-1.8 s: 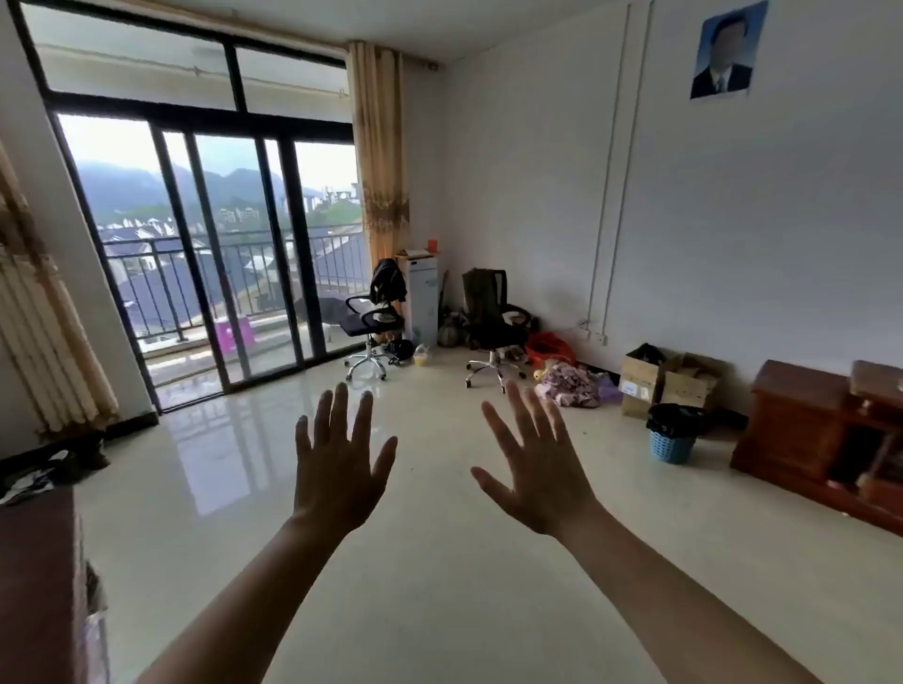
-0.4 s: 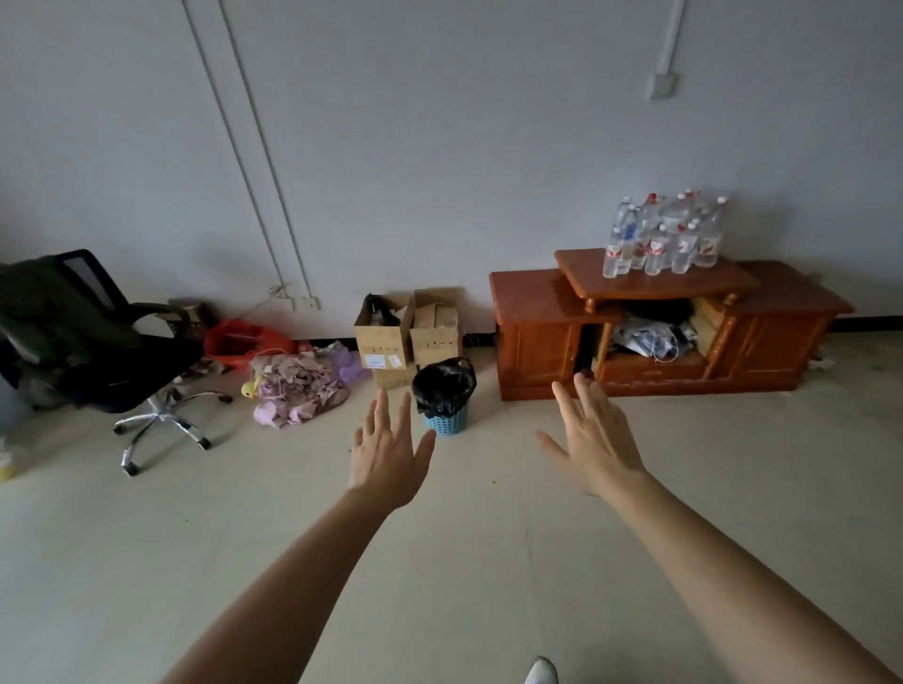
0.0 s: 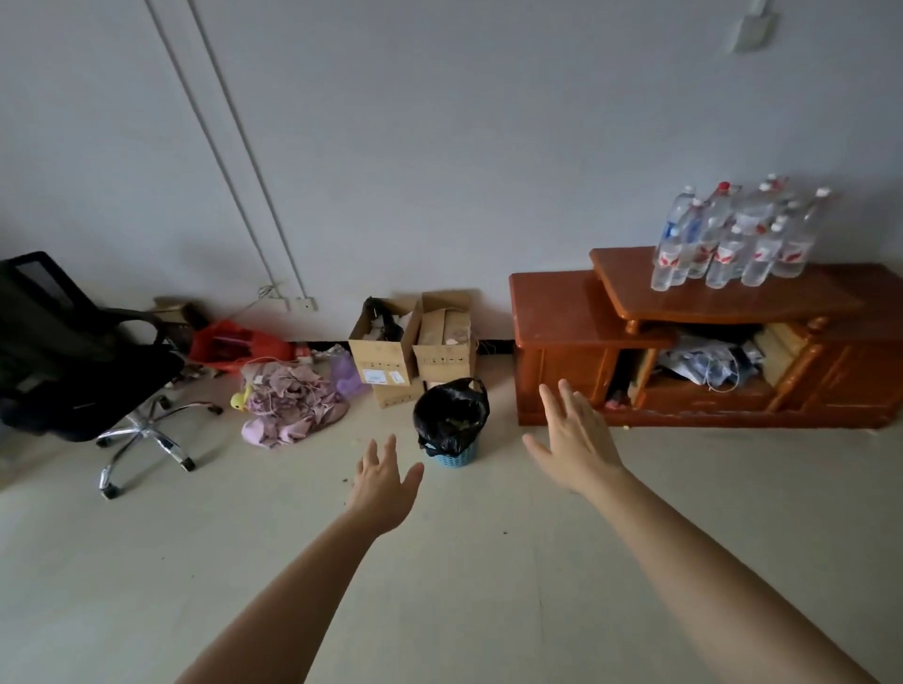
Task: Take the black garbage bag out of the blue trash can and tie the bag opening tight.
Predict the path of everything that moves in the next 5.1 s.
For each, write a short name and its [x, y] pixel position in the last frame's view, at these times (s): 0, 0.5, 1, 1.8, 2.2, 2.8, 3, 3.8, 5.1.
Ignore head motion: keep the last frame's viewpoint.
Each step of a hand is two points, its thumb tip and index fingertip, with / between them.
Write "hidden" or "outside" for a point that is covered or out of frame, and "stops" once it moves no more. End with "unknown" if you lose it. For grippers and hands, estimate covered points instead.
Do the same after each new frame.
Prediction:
black garbage bag: [451, 416] [451, 416] [451, 416] [450, 412] [447, 407] [446, 389] [442, 374] [393, 364] [395, 446]
left hand: [420, 464]/[388, 436] [418, 355]/[398, 345] [434, 353]/[421, 355] [437, 436]/[437, 441] [430, 421]/[429, 425] [423, 392]/[426, 388] [420, 380]/[421, 374] [347, 356]/[362, 359] [383, 433]/[382, 437]
right hand: [524, 431]/[546, 383] [476, 332]/[489, 314] [468, 333]/[476, 330] [475, 384]/[476, 389] [462, 385]/[480, 377] [453, 364]/[462, 373] [452, 351]/[463, 360] [406, 331]/[412, 342] [400, 435]/[407, 435]

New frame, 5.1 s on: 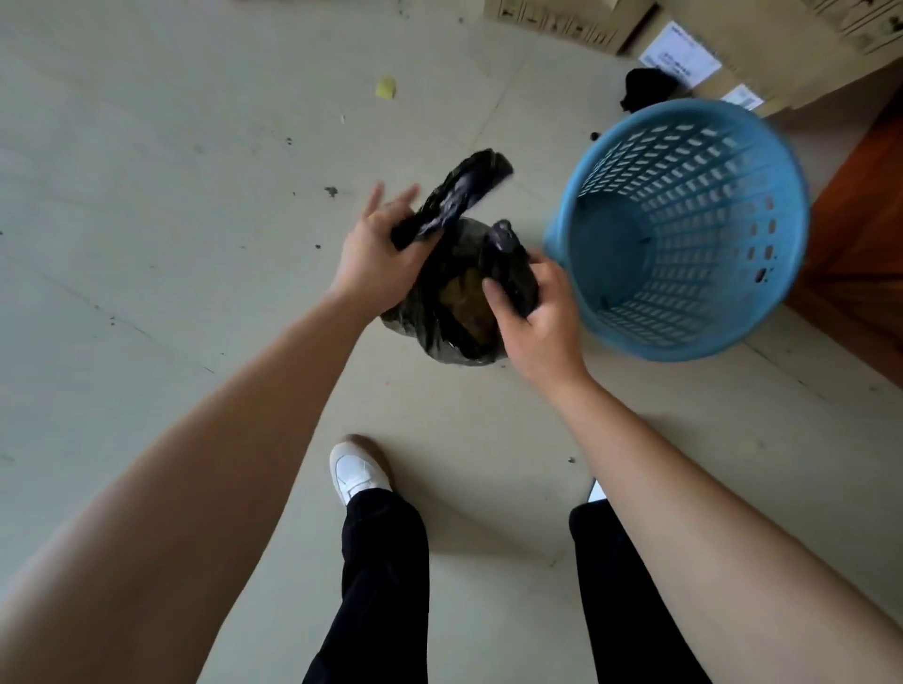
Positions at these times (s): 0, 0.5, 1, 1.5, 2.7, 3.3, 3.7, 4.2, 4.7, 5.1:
black garbage bag: [459, 289] [452, 311] [462, 329] [448, 323] [433, 321] [440, 321] [433, 314] [434, 315] [444, 281] [454, 311]
left hand: [440, 231]/[432, 231] [447, 318]/[421, 288] [437, 272]/[429, 321] [396, 247]/[429, 242] [358, 288]/[357, 328] [402, 274]/[403, 326] [275, 339]/[304, 352] [403, 315]/[403, 330] [403, 273]/[399, 280] [435, 269]/[445, 284]
right hand: [489, 281]/[510, 276] [489, 300]/[500, 287] [486, 256]/[493, 230] [500, 304]/[494, 292] [468, 360]/[454, 356] [455, 278]/[450, 310] [556, 329]/[543, 345] [479, 297]/[473, 318] [487, 298]/[488, 296] [470, 313]/[470, 299]

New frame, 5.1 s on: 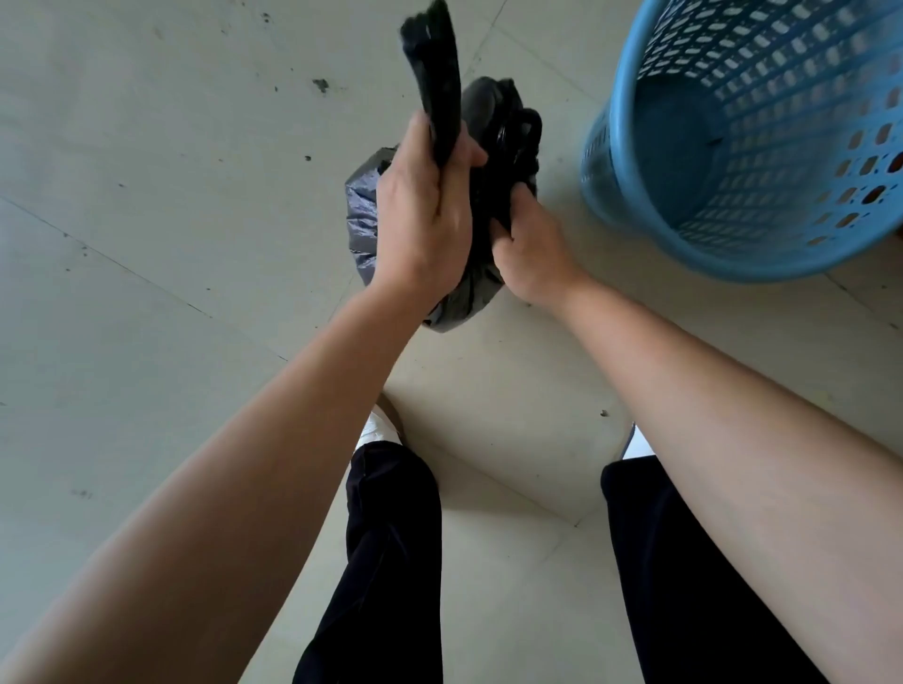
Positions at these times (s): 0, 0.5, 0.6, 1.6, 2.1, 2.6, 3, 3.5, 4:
black garbage bag: [473, 212] [454, 264] [453, 261] [447, 265] [448, 260] [428, 257] [442, 262] [466, 268] [468, 277]
left hand: [444, 131]/[460, 164] [449, 282]/[443, 235] [470, 278]/[460, 223] [438, 239]/[436, 245] [433, 286]/[389, 267] [403, 242]/[395, 237] [403, 259]/[389, 250] [441, 261]/[412, 251] [438, 271]/[426, 260]
right hand: [493, 220]/[493, 204] [497, 256]/[504, 254] [503, 258]/[503, 260] [513, 224]/[509, 225] [511, 313]/[509, 319] [470, 253]/[463, 251] [484, 278]/[473, 264] [478, 291]/[484, 278] [480, 250]/[469, 237]

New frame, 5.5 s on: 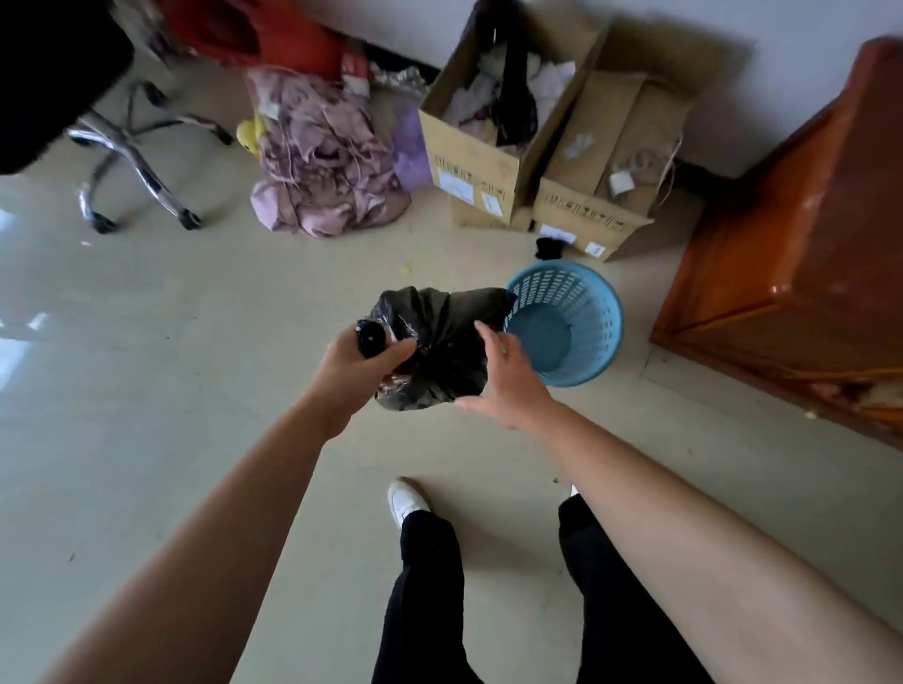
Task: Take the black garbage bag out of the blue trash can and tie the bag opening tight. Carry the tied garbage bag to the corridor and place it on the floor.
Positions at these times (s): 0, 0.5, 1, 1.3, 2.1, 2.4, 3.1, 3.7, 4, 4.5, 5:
black garbage bag: [439, 347] [444, 436] hidden hidden hidden hidden hidden hidden hidden hidden hidden
left hand: [420, 344]/[396, 354] [280, 239]/[266, 300] unknown
right hand: [458, 401]/[477, 328] [527, 401]/[563, 351] unknown

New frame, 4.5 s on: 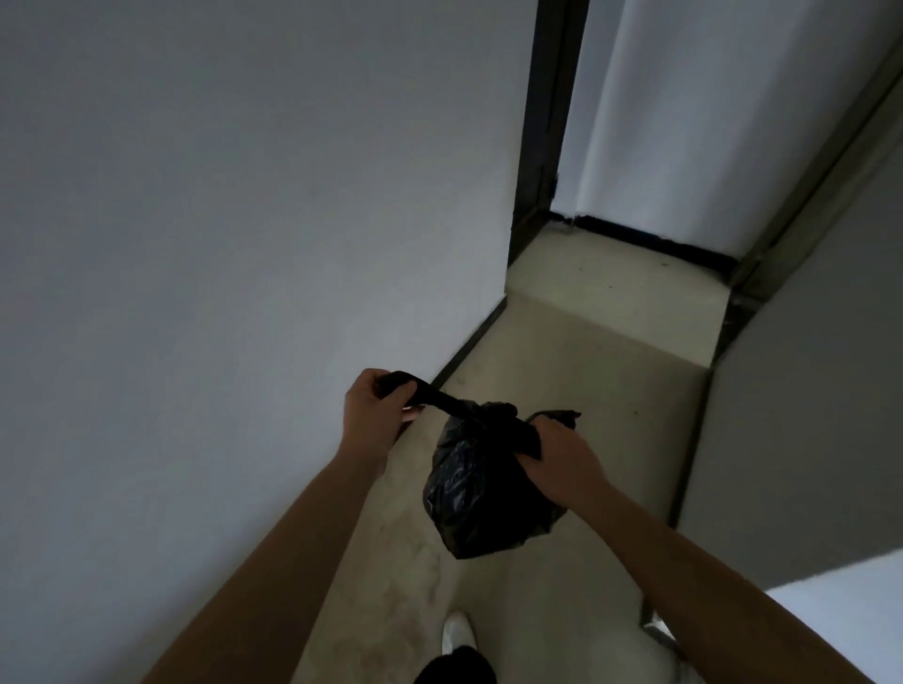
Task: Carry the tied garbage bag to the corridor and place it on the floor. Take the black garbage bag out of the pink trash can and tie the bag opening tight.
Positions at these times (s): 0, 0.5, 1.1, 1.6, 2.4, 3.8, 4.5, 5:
black garbage bag: [488, 478] [512, 307] [535, 221] [531, 258] [517, 274] hidden hidden hidden
left hand: [410, 389]/[403, 386] [467, 248]/[462, 247] [500, 195]/[497, 194] [504, 242]/[501, 240] [494, 250]/[492, 257] unknown
right hand: [513, 447]/[526, 445] [530, 305]/[542, 305] [546, 233]/[549, 232] [540, 273]/[542, 273] [534, 269]/[534, 270] outside unknown

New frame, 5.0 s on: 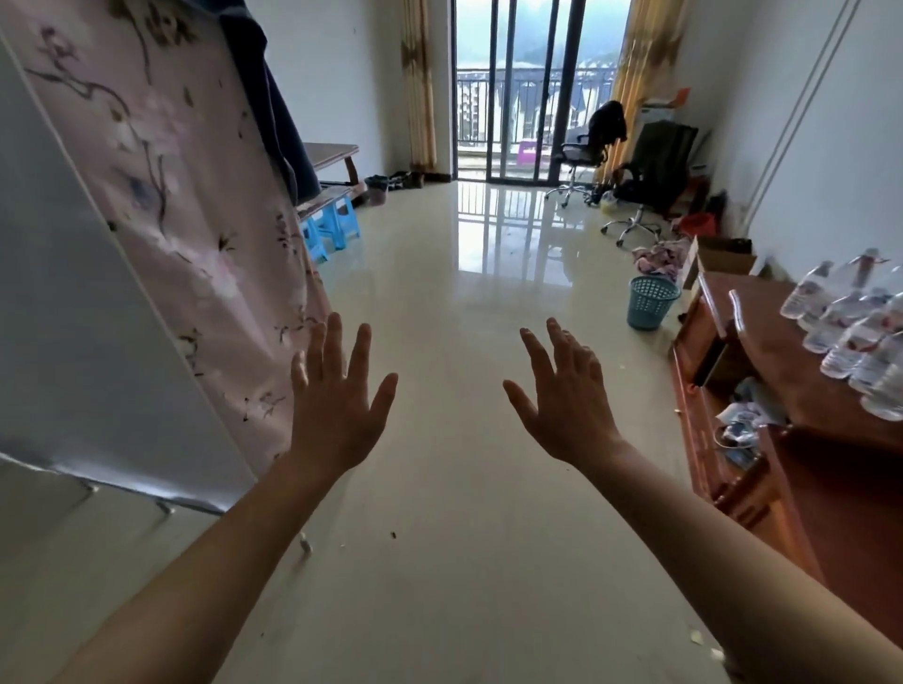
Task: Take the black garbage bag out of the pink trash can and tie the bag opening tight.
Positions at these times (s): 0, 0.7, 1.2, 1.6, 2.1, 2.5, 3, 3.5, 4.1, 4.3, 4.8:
left hand: [391, 378]/[363, 330] [486, 215]/[470, 196] [472, 167]/[460, 153] [479, 148]/[468, 138] [462, 126]/[451, 115] [451, 113]/[443, 104] [443, 102]/[435, 96] [414, 105]/[407, 102] [403, 107]/[396, 104] [398, 106]/[391, 104] [382, 110]/[376, 109]
right hand: [512, 384]/[532, 332] [542, 222]/[553, 199] [506, 173]/[514, 158] [504, 152]/[510, 139] [478, 126]/[482, 111] [467, 116]/[471, 104] [456, 108]/[458, 99] [429, 108]/[429, 100] [416, 108]/[417, 101] [410, 106]/[412, 99] [395, 108]/[396, 103]

